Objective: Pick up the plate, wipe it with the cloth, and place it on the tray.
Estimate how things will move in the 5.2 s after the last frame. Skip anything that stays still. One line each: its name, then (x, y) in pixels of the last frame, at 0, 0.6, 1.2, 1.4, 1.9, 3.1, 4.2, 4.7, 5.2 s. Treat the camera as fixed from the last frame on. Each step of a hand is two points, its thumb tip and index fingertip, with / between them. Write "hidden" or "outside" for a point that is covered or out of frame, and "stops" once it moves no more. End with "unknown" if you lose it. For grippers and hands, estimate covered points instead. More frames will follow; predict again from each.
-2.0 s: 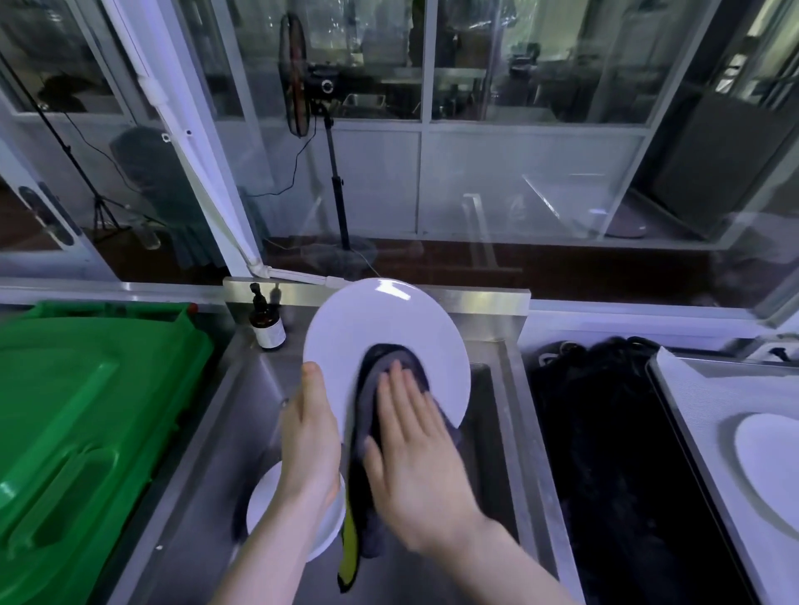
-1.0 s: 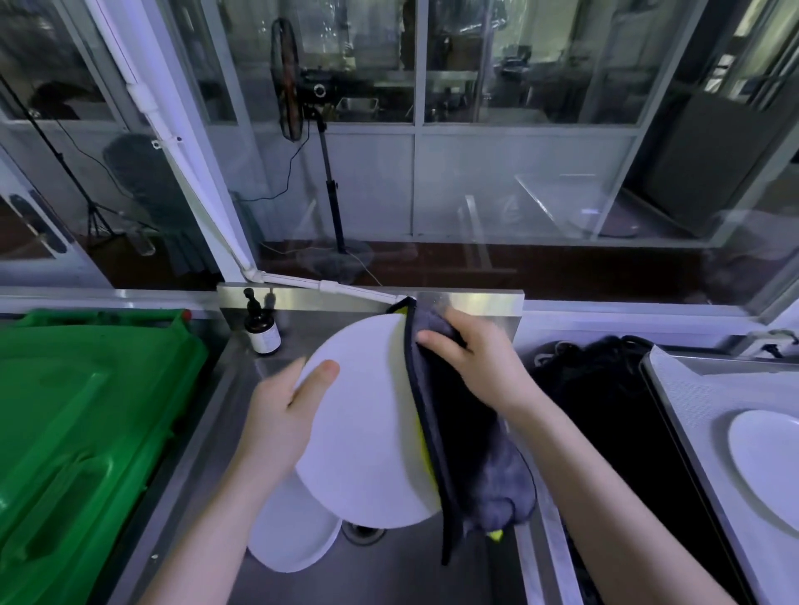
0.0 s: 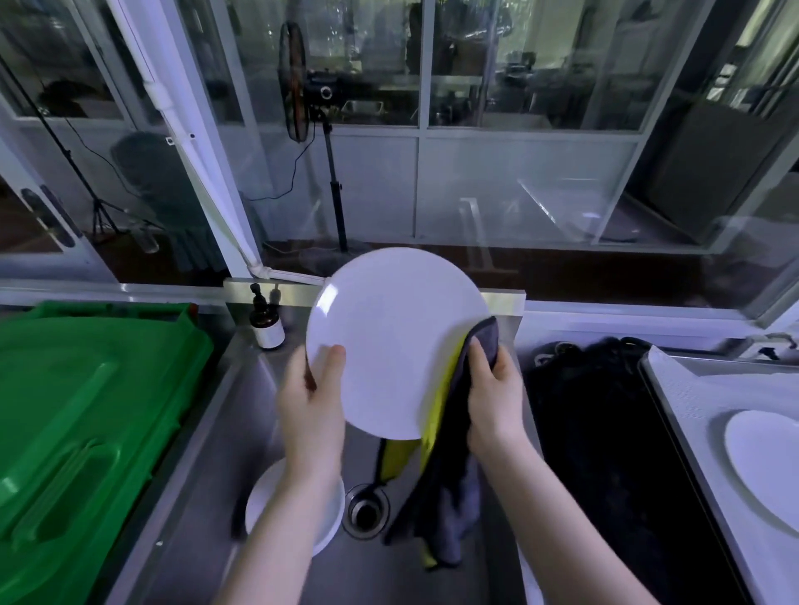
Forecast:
white round plate: (399, 343) (377, 422) (389, 406) (384, 431) (391, 350) (401, 374) (379, 378) (389, 409) (385, 423)
gray and yellow cloth: (447, 455) (473, 411) (460, 431) (464, 439) (440, 434) (467, 416) (437, 447) (470, 444) (453, 436)
left hand: (338, 347)/(341, 341) (358, 345)/(369, 339) (346, 341)/(357, 334) (372, 347)/(377, 341) (338, 339)/(337, 329) (350, 331)/(339, 345) (316, 349)/(319, 337) (348, 340)/(345, 325) (383, 349)/(371, 354)
right hand: (469, 341)/(459, 339) (390, 349)/(404, 340) (435, 342)/(440, 342) (412, 356)/(430, 359) (464, 318)/(460, 315) (449, 309)/(460, 328) (442, 366)/(437, 352) (427, 340)/(445, 355) (412, 347)/(427, 353)

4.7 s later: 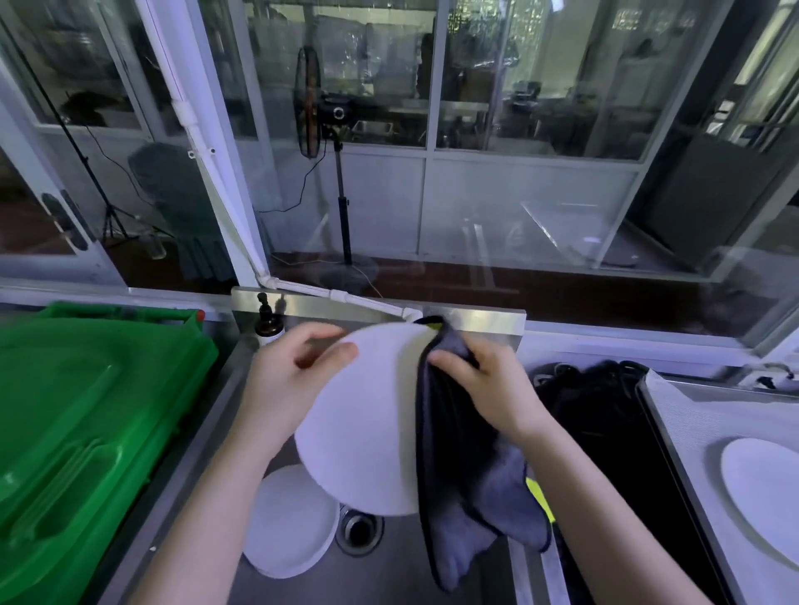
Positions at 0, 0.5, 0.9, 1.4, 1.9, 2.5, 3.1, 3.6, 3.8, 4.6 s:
white round plate: (391, 418) (386, 431) (399, 382) (399, 379) (392, 348) (388, 381) (380, 388) (383, 370) (393, 363) (389, 352)
gray and yellow cloth: (468, 455) (452, 446) (429, 460) (445, 437) (431, 435) (431, 439) (391, 471) (410, 439) (415, 418) (409, 425)
left hand: (355, 349)/(352, 335) (387, 360)/(375, 364) (343, 366)/(345, 353) (335, 346)/(338, 333) (332, 308)/(343, 295) (348, 319)/(332, 309) (352, 370)/(377, 384) (326, 352)/(340, 333) (328, 359)/(357, 346) (345, 359)/(349, 322)
right hand: (429, 353)/(446, 368) (415, 359)/(429, 365) (466, 360)/(457, 364) (457, 338)/(459, 356) (455, 333)/(454, 339) (437, 350)/(444, 361) (400, 445)/(388, 410) (352, 448)/(348, 400) (349, 407)/(343, 360) (347, 401)/(336, 356)

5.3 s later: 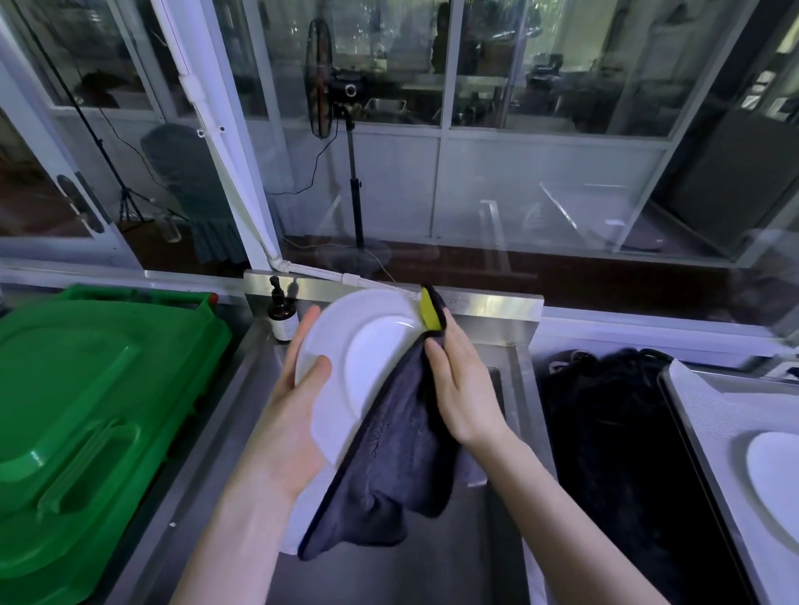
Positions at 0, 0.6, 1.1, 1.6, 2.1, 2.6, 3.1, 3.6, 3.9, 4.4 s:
white round plate: (372, 368) (357, 349) (368, 335) (372, 354) (384, 355) (382, 372) (379, 372) (369, 380) (351, 384) (366, 373)
gray and yellow cloth: (393, 443) (423, 430) (410, 424) (409, 471) (395, 447) (423, 408) (397, 465) (413, 424) (423, 474) (434, 465)
left hand: (329, 353)/(321, 310) (289, 324)/(292, 290) (307, 311)/(308, 282) (299, 329)/(301, 306) (325, 334)/(319, 294) (328, 348)/(320, 308) (331, 351)/(325, 312) (323, 358)/(319, 321) (296, 352)/(289, 331) (307, 343)/(324, 344)
right hand: (432, 339)/(432, 298) (430, 375)/(435, 324) (396, 426)/(398, 367) (456, 403)/(466, 353) (410, 354)/(411, 312) (418, 366)/(419, 323) (418, 360)/(417, 317) (412, 357)/(404, 330) (455, 403)/(441, 413) (429, 390)/(425, 369)

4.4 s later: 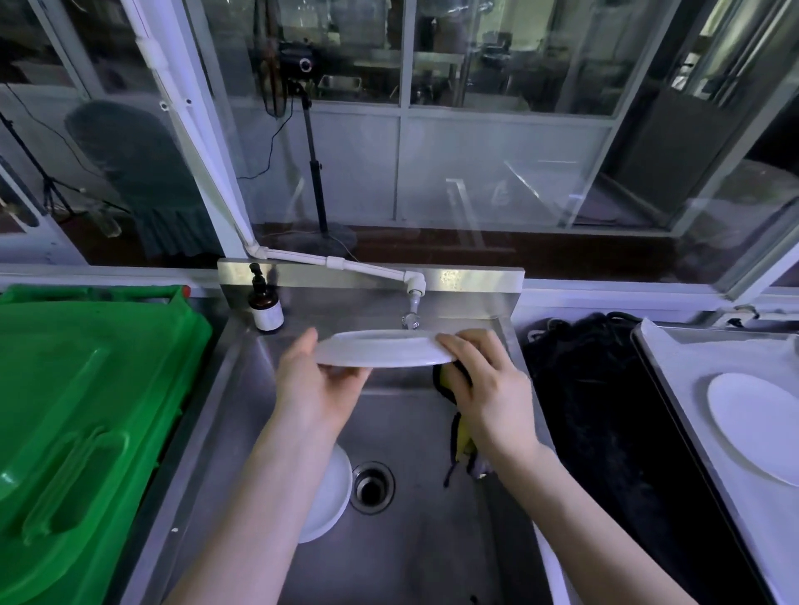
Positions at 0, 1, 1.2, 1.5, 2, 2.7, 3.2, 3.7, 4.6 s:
white round plate: (385, 349) (588, 391) (664, 415) (768, 435) (765, 430) (750, 434) (755, 425) stops
gray and yellow cloth: (462, 430) (657, 512) (774, 564) outside outside outside outside (632, 424) (395, 462)
left hand: (318, 325)/(337, 324) (517, 354)/(520, 347) (598, 376)/(602, 368) (707, 400)/(717, 391) (712, 406)/(735, 400) (710, 400)/(715, 404) outside (579, 364)/(597, 358) (303, 480)/(296, 467)
right hand: (449, 360)/(444, 340) (717, 398)/(695, 420) outside outside outside outside outside (642, 434)/(632, 419) (396, 423)/(397, 433)

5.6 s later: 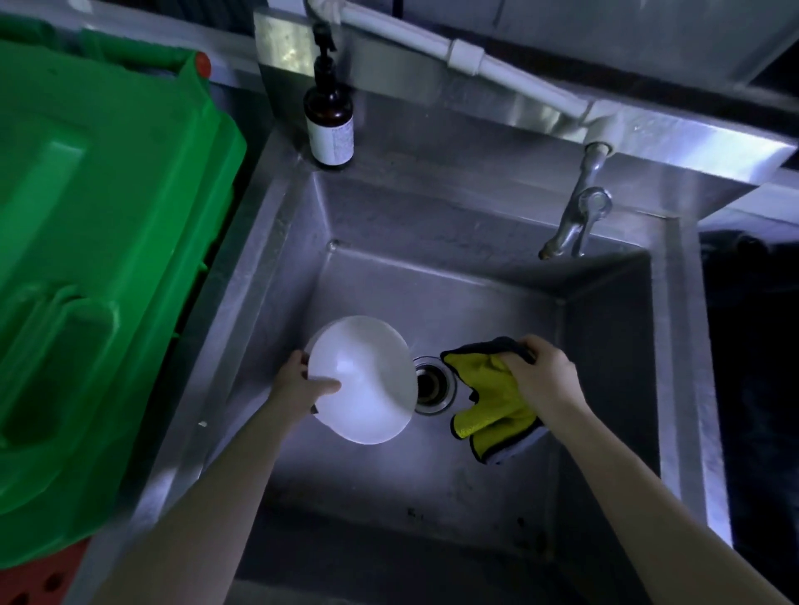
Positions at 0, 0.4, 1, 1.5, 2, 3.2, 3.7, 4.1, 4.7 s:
gray and yellow cloth: (494, 397) (615, 426) outside outside outside outside outside outside outside
white round plate: (362, 379) (410, 371) (664, 380) (687, 383) (754, 388) (665, 351) (695, 343) (694, 304) (682, 310)
left hand: (337, 387)/(318, 364) (352, 357)/(365, 351) (626, 397)/(684, 433) (742, 398)/(748, 410) outside (722, 319)/(708, 363) outside/(738, 338) (723, 308)/(720, 352) (755, 321)/outside
right hand: (505, 349)/(505, 360) (633, 363)/(628, 376) outside outside outside outside outside outside/(783, 513) outside

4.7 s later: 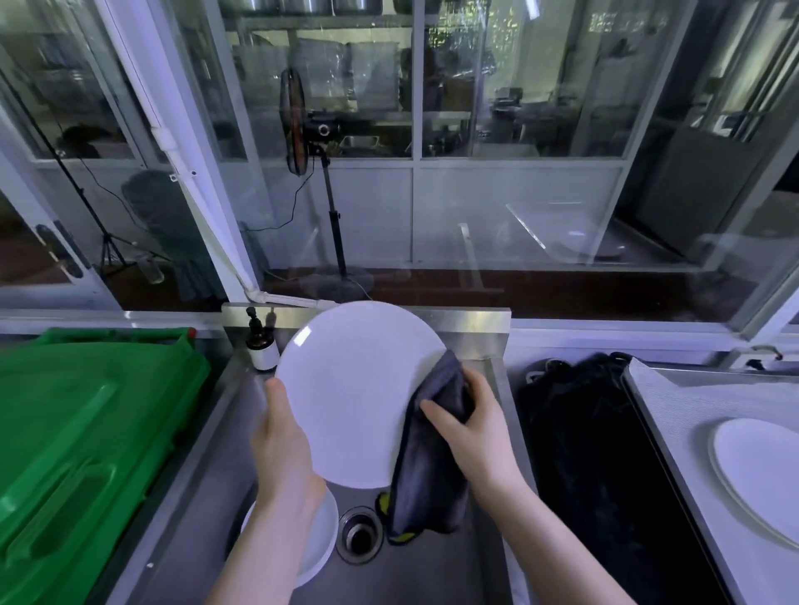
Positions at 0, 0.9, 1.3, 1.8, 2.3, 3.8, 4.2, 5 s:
gray and yellow cloth: (431, 449) (426, 469) (452, 439) (420, 438) (417, 436) (455, 411) (444, 460) (437, 450)
white round plate: (365, 394) (372, 404) (363, 452) (369, 381) (360, 366) (384, 417) (382, 429) (388, 404)
left hand: (283, 378)/(315, 383) (316, 382)/(321, 368) (361, 374)/(353, 381) (307, 359)/(309, 346) (293, 337)/(303, 336) (361, 359)/(350, 364) (346, 366)/(345, 368) (323, 369)/(326, 379)
right hand: (424, 402)/(442, 368) (430, 400)/(431, 392) (397, 385)/(418, 388) (431, 367)/(429, 367) (425, 368)/(422, 362) (421, 352)/(439, 354) (431, 378)/(432, 375) (446, 372)/(447, 378)

